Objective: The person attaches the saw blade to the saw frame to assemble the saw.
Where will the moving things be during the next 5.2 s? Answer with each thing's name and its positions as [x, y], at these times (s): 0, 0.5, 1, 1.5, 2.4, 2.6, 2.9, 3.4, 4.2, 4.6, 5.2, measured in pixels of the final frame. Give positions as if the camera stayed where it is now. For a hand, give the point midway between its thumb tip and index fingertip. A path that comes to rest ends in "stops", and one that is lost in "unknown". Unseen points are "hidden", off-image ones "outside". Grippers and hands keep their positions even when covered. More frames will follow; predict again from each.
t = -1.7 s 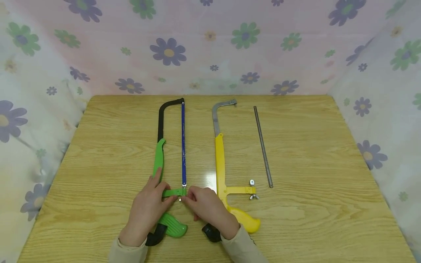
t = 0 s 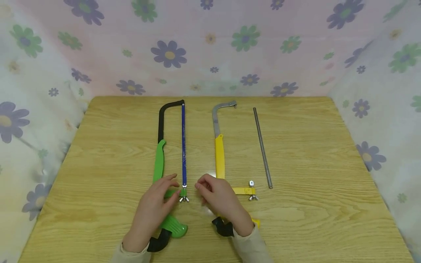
gray metal saw blade: [262, 146] [262, 146] [262, 146] [262, 146] [263, 150] [265, 151] [267, 152] [266, 151] [265, 153] [264, 139] [261, 129]
left hand: [184, 191] [207, 194] [231, 193] [247, 196] [245, 196] [242, 196] stops
right hand: [199, 188] [237, 173] [257, 150] [270, 140] [267, 151] [270, 152] [272, 153] [274, 153] [271, 155] [269, 145] [263, 133]

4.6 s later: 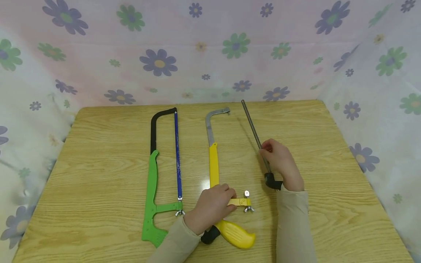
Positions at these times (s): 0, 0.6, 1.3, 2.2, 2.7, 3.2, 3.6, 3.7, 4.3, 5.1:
gray metal saw blade: [259, 145] [255, 134] [247, 139] [237, 146] [235, 148] [235, 149] [236, 149] [235, 149] [234, 149] [232, 148]
metal wing nut: [249, 209] [249, 209] [249, 209] [245, 209] [243, 208] [243, 207] [241, 206] [241, 206] [239, 203] [241, 202]
left hand: [239, 206] [239, 206] [239, 206] [236, 205] [234, 204] [234, 203] [232, 202] stops
right hand: [264, 150] [258, 138] [251, 140] [242, 145] [239, 148] [240, 149] [240, 149] [240, 149] [238, 152] [237, 152]

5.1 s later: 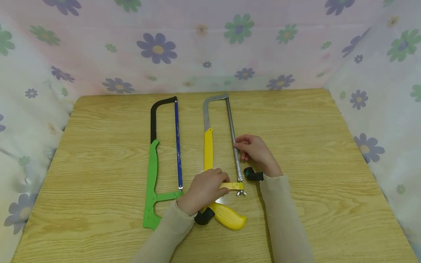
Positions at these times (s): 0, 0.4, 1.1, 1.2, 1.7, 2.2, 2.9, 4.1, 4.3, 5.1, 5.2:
right hand: [238, 143] [238, 143] [247, 150] [248, 153] [252, 172] [251, 184] [249, 194] stops

